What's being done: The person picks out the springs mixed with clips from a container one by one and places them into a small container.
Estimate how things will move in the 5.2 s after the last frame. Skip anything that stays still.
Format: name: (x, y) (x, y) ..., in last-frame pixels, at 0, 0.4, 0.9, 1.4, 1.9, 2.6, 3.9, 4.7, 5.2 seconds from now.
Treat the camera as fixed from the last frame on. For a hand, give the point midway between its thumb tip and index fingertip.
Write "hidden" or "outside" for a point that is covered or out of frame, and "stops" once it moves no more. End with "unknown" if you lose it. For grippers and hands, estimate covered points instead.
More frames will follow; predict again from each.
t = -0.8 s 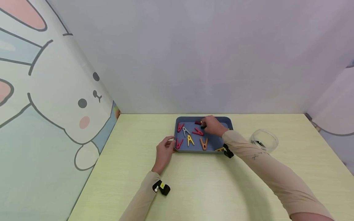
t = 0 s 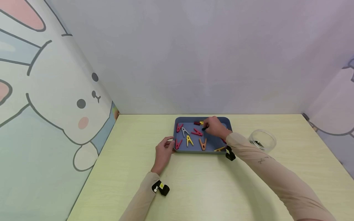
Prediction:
black spring: (205, 128) (207, 128) (210, 129) (214, 130) (216, 131) (219, 133) (226, 137) (242, 137) (250, 139)
right hand: (206, 129) (208, 129) (212, 130) (215, 131) (218, 133) (220, 135) (229, 139) (245, 140) (255, 142)

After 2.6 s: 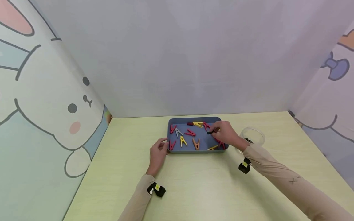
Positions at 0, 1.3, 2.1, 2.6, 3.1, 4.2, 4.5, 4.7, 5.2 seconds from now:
black spring: (211, 132) (217, 135) (233, 135) (240, 136) (248, 134) (252, 133) (252, 135) (250, 136) (250, 137)
right hand: (212, 134) (220, 137) (236, 137) (245, 139) (253, 136) (257, 135) (256, 136) stops

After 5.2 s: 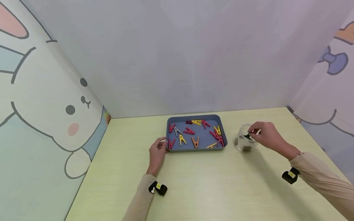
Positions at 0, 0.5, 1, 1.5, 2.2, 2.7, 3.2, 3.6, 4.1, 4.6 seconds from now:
right hand: (252, 134) (250, 130) (241, 127) (231, 125) (220, 124) (213, 124) (208, 123) (203, 124) (198, 123) (194, 123)

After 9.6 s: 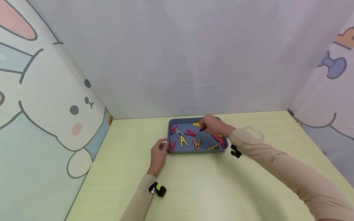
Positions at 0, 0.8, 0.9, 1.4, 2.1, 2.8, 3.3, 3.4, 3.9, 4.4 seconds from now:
dark red spring: (203, 129) (209, 130) (209, 130) (214, 131) (225, 130) (241, 127) (249, 129) (250, 130) (252, 133) (251, 134)
right hand: (207, 130) (212, 132) (212, 133) (217, 134) (225, 132) (243, 131) (251, 133) (253, 133) (255, 135) (254, 136)

